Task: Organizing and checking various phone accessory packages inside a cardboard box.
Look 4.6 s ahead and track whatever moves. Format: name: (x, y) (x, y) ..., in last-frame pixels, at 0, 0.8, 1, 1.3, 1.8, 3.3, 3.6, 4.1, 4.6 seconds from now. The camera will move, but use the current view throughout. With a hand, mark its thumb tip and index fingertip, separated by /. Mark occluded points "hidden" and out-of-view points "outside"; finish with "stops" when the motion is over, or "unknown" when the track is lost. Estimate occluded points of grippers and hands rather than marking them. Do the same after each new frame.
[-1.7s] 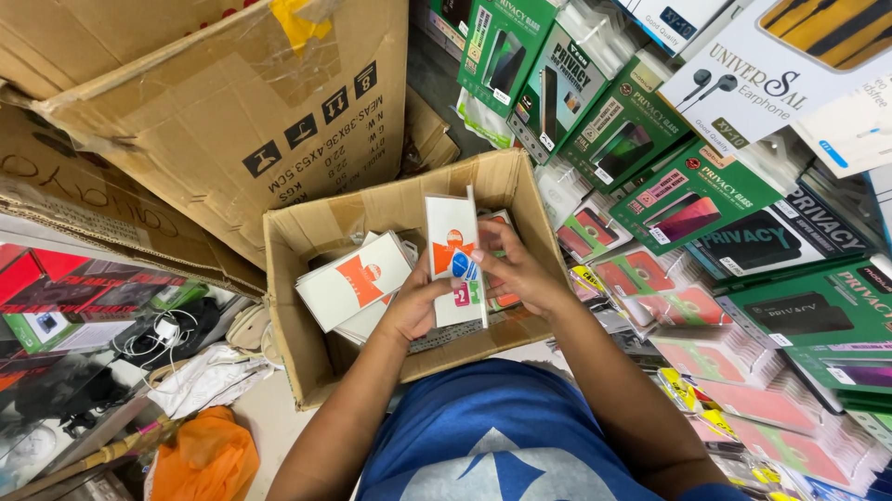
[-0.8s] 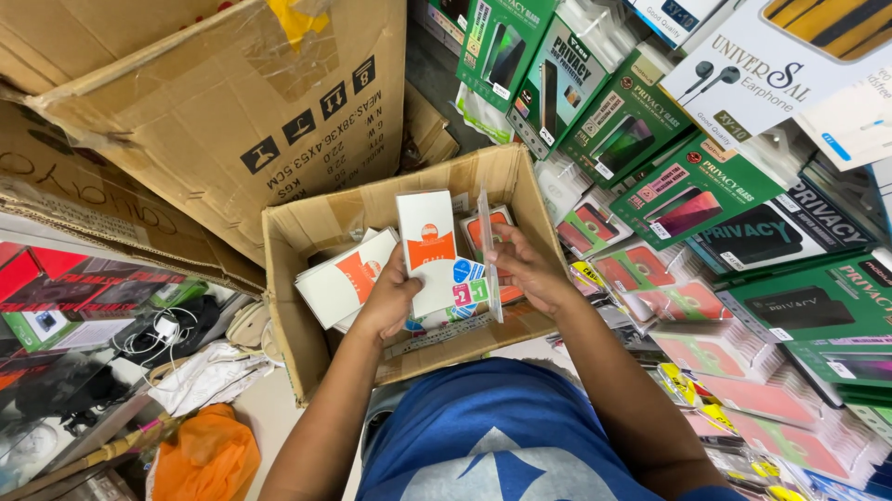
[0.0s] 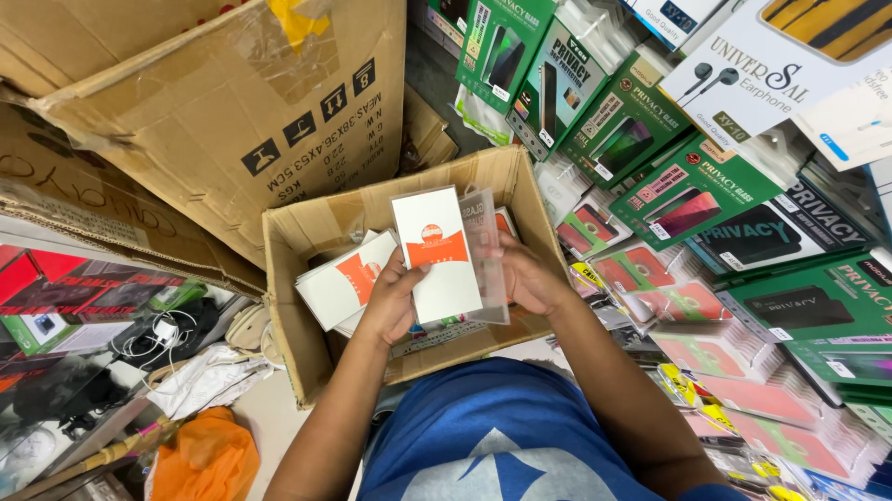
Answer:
white and orange screen protector pack: (436, 256) (456, 259) (456, 260) (444, 258) (392, 243) (349, 276) stops
white and orange screen protector pack: (500, 230) (500, 230) (500, 230) (500, 230) (500, 230) (476, 256) (474, 254) (467, 260) hidden
left hand: (429, 268)/(428, 241) (447, 273)/(420, 232) (448, 274)/(419, 235) (475, 286)/(410, 228) (408, 301)/(373, 212) (399, 301)/(365, 224) (444, 279)/(420, 246) (456, 271)/(455, 245) (484, 266)/(435, 219)
right hand: (493, 253)/(478, 232) (490, 248)/(480, 237) (488, 246)/(474, 237) (476, 251)/(464, 240) (483, 252)/(479, 232) (474, 271)/(492, 212) (470, 263)/(492, 202) (485, 242)/(514, 200) (490, 257)/(478, 234)

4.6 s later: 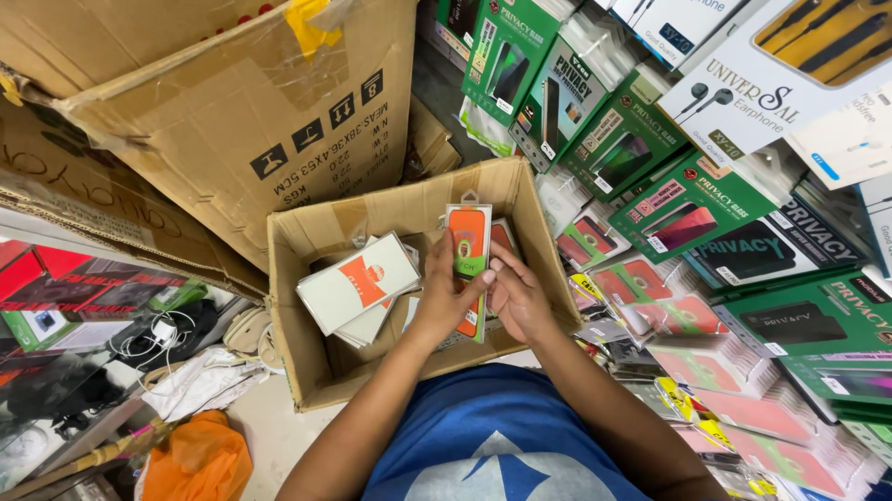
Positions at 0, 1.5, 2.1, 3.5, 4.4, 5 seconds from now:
white and orange screen protector pack: (468, 267) (492, 294) (452, 276) (410, 267) (465, 276) (456, 267)
clear plastic case lid: hidden (508, 276) (497, 267) (486, 265) hidden hidden
left hand: (491, 274)/(443, 226) (465, 303)/(462, 256) (434, 294)/(435, 246) (408, 284)/(402, 247) (441, 269)/(414, 236) (450, 279)/(406, 231)
right hand: (496, 265)/(484, 242) (521, 251)/(506, 232) (509, 265)/(511, 228) (491, 278)/(483, 271) (482, 268)/(482, 234) (472, 265)/(472, 236)

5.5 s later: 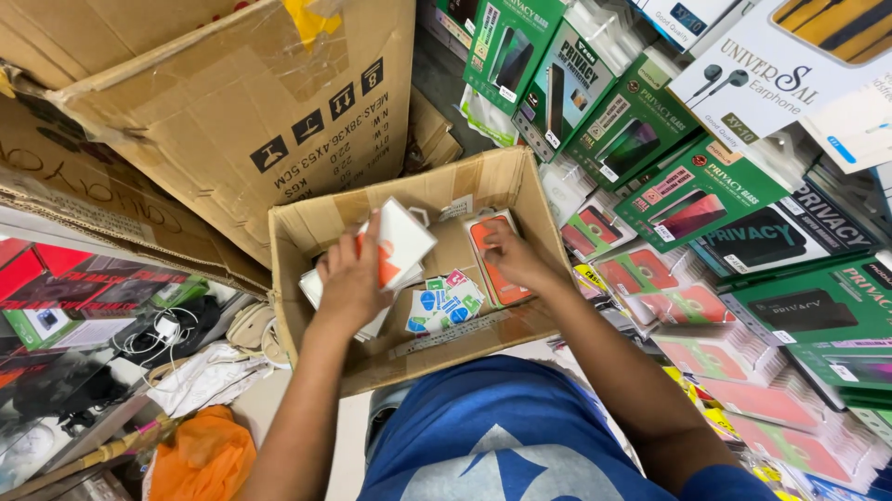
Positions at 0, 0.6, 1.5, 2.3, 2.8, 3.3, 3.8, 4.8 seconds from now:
white and orange screen protector pack: (392, 248) (378, 265) (374, 269) (382, 257) (375, 285) (352, 277) (355, 277) (361, 282)
left hand: (393, 301)/(370, 212) (375, 310)/(365, 228) (382, 310)/(369, 228) (396, 284)/(341, 219) (363, 266)/(357, 261) (338, 266)/(336, 264) (337, 277)/(338, 265) (350, 287)/(330, 292)
right hand: (486, 254)/(484, 235) (485, 270)/(500, 203) (468, 271)/(484, 216) (404, 236)/(404, 230) (381, 226)/(389, 228) (379, 285)/(380, 255) (382, 274)/(400, 248) (388, 253)/(402, 237)

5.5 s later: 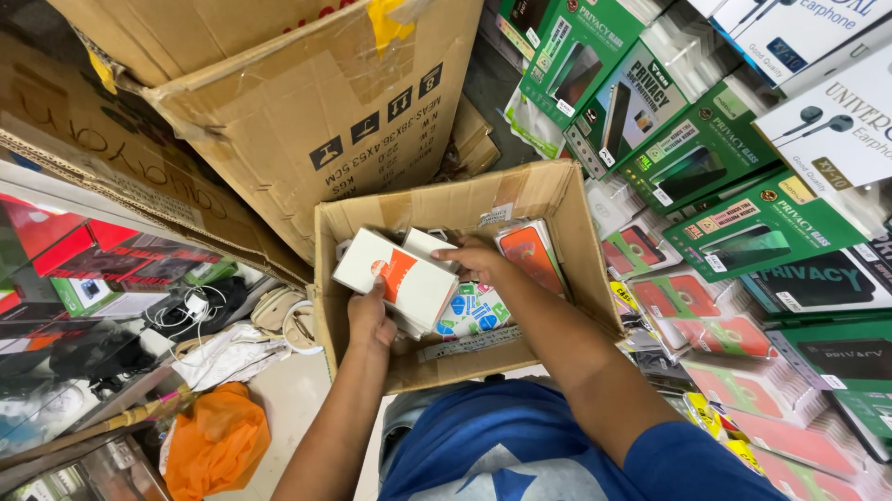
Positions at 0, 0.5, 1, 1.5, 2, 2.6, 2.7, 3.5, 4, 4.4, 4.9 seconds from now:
white and orange screen protector pack: (396, 280) (397, 283) (400, 285) (415, 290) (423, 288) stops
screen protector pack with plain white back: (531, 259) (531, 259) (531, 259) (534, 270) (538, 267) (511, 287) (509, 287) (490, 284) (510, 282) stops
white and orange screen protector pack: (428, 250) (443, 256) (448, 261) (468, 261) stops
left hand: (379, 276)/(381, 274) (380, 277)/(381, 273) (376, 274)/(379, 269) (413, 295)/(389, 276) (467, 290)/(463, 270) (518, 303)/(514, 264) (516, 304)/(514, 265) (483, 285)/(494, 257) (537, 304)/(509, 249) (495, 278)/(493, 258) (516, 288)/(511, 256)
right hand: (433, 255)/(442, 249) (453, 251)/(453, 254) (453, 260)/(468, 244) (524, 258)/(541, 243) (517, 271)/(549, 231) (518, 281)/(520, 250) (519, 284)/(520, 249) (537, 274)/(529, 240) (533, 279)/(517, 241) (527, 266)/(534, 236) (517, 268)/(521, 237)

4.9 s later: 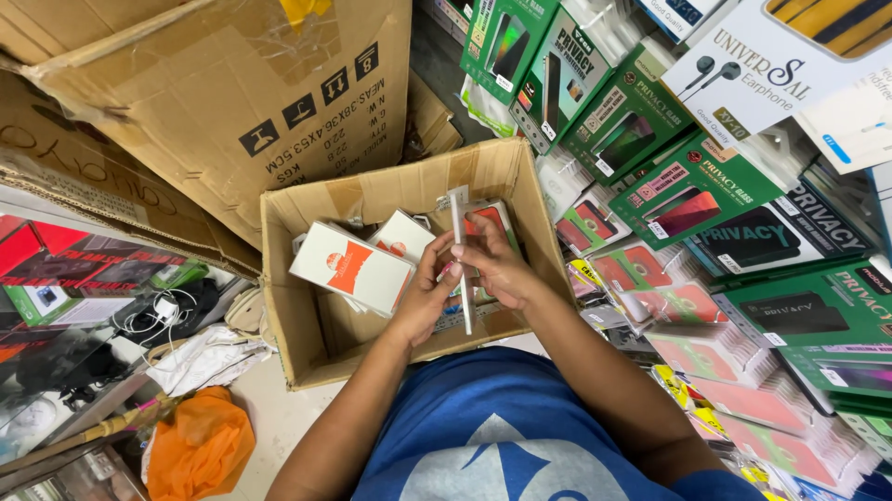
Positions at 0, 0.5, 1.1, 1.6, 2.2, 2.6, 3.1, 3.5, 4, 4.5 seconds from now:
screen protector pack with plain white back: (461, 262) (460, 266) (445, 265) (447, 261) (431, 254) (416, 244) (418, 248) (420, 244) (411, 239) (413, 240)
clear plastic case lid: hidden hidden (469, 260) (486, 258) (502, 257) (501, 259) (467, 279) (463, 312) (455, 310) (451, 302)
left hand: (458, 265)/(455, 234) (447, 261)/(452, 238) (427, 253)/(453, 246) (439, 282)/(439, 241) (425, 278)/(418, 239) (414, 274)/(401, 234) (420, 273)/(407, 234) (424, 269)/(408, 229) (412, 266)/(396, 228) (416, 266)/(399, 230)
right hand: (459, 246)/(467, 216) (453, 251)/(458, 221) (464, 241)/(463, 216) (491, 241)/(478, 213) (498, 264)/(492, 219) (498, 266)/(491, 220) (485, 279)/(471, 266) (482, 300)/(471, 299) (480, 297)/(468, 295) (478, 293)/(452, 288)

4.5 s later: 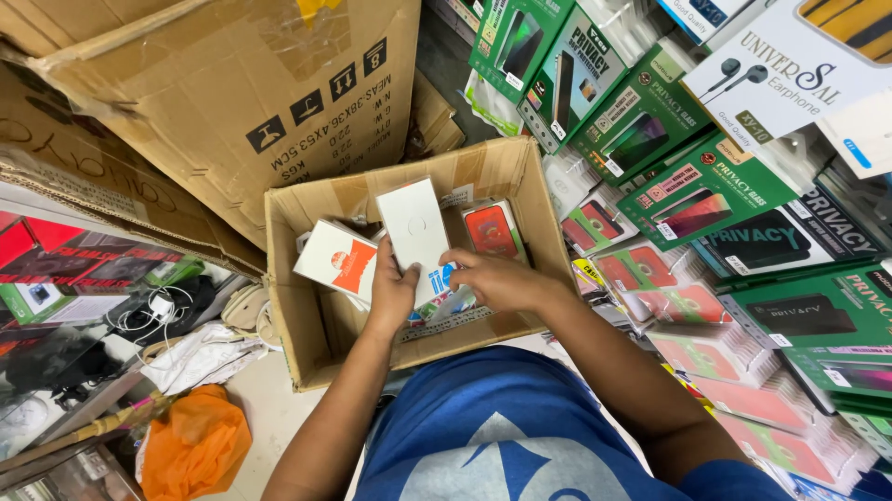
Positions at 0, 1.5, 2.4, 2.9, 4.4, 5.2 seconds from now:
screen protector pack with plain white back: (417, 239) (414, 247) (447, 255) (437, 259) (352, 256) (355, 258)
clear plastic case lid: (454, 302) (481, 258) hidden hidden hidden hidden
left hand: (419, 266)/(403, 229) (393, 244)/(399, 233) (423, 250)/(409, 223) (413, 251)/(409, 228) (403, 275)/(372, 219) (461, 269)/(455, 245)
right hand: (482, 293)/(455, 289) (494, 235)/(484, 220) (477, 227)/(476, 219) (465, 247)/(452, 240) (479, 240)/(496, 201) (472, 265)/(493, 213)

